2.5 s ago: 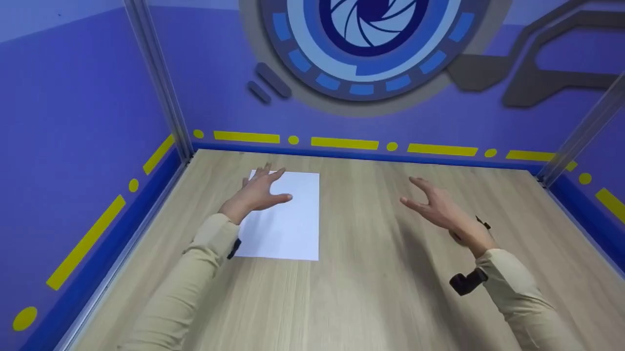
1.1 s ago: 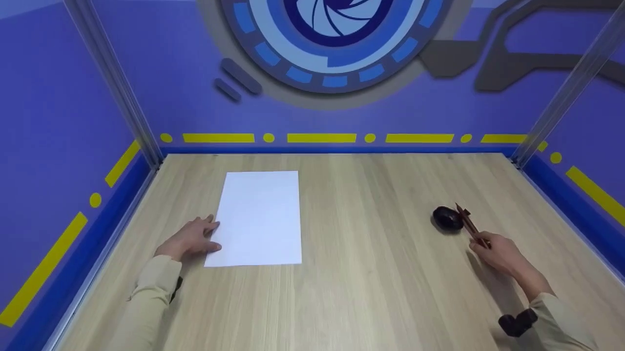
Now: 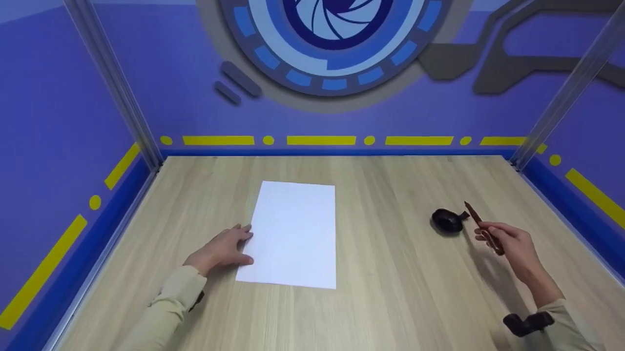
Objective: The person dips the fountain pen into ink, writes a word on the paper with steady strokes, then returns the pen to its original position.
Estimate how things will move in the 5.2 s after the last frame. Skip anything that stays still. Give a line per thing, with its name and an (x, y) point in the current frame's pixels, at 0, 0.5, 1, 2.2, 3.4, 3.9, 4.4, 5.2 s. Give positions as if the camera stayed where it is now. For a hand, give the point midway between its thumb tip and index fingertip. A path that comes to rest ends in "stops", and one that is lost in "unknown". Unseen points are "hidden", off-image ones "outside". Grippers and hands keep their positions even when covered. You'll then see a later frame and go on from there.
white sheet of paper: (292, 233) (321, 246) (335, 249) (352, 259) stops
dark red fountain pen: (484, 228) (489, 221) (492, 218) (473, 202) (346, 201) (346, 204) (353, 205) (361, 205)
left hand: (256, 249) (286, 259) (310, 269) (322, 274) unknown
right hand: (482, 229) (494, 224) (487, 219) (464, 210) (342, 204) (342, 209) (350, 208) (357, 210)

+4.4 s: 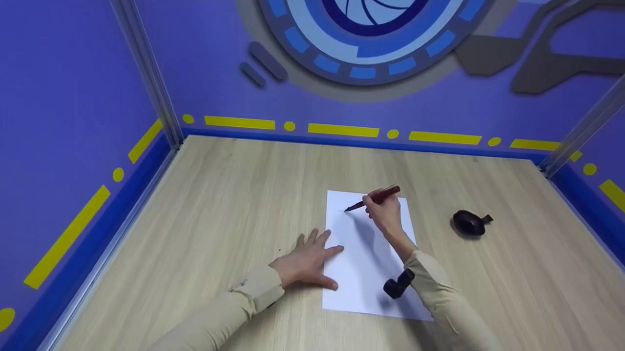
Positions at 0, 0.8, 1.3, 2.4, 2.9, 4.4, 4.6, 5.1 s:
dark red fountain pen: (373, 199) (381, 200) (385, 200) (396, 202) (401, 203) (416, 206) (419, 206) (426, 207)
right hand: (369, 202) (377, 204) (381, 204) (392, 205) (397, 206) (411, 209) (413, 209) (419, 210)

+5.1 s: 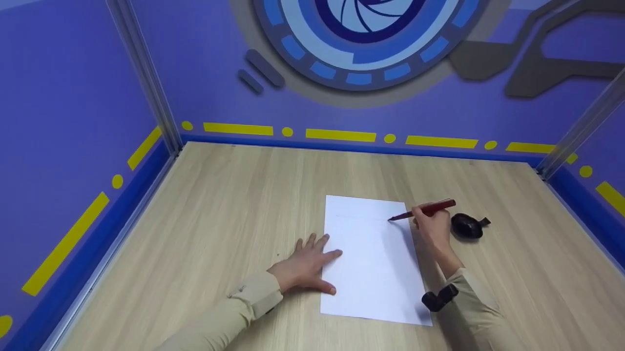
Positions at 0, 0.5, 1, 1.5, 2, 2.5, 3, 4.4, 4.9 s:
dark red fountain pen: (423, 211) (428, 212) (436, 213) (441, 214) (443, 216) (441, 213) (394, 195) (397, 206) (397, 204)
right hand: (417, 214) (423, 215) (430, 217) (436, 219) (438, 220) (434, 214) (391, 198) (393, 208) (393, 207)

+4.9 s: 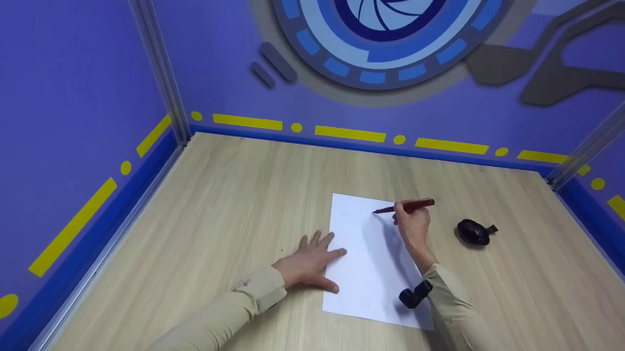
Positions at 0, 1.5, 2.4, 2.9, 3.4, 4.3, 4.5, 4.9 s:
dark red fountain pen: (404, 207) (406, 216) (405, 223) (405, 227) (404, 231) (403, 241) stops
right hand: (400, 209) (402, 218) (402, 226) (401, 230) (400, 234) (399, 243) stops

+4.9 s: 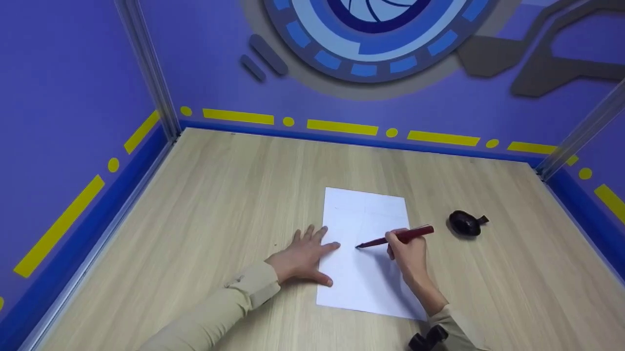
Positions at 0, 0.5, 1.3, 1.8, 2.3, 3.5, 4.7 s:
dark red fountain pen: (394, 238) (394, 242) (392, 247) (389, 252) (384, 257) (379, 263) (374, 270)
right hand: (391, 240) (390, 243) (388, 249) (385, 253) (380, 257) (375, 264) (369, 272)

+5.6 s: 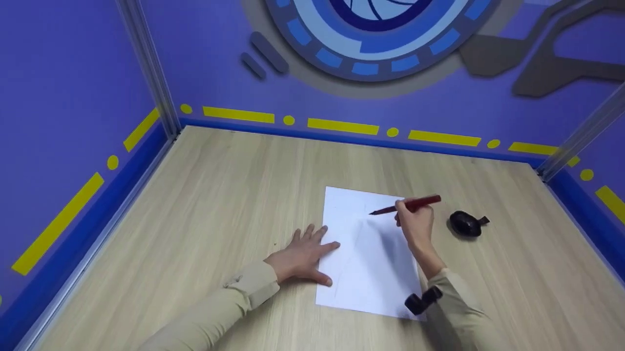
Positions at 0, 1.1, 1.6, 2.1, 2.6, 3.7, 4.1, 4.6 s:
dark red fountain pen: (405, 206) (398, 206) (401, 208) (403, 211) (405, 213) (412, 225) (416, 229) (418, 232)
right hand: (401, 208) (395, 208) (398, 212) (400, 214) (401, 217) (408, 228) (411, 232) (413, 235)

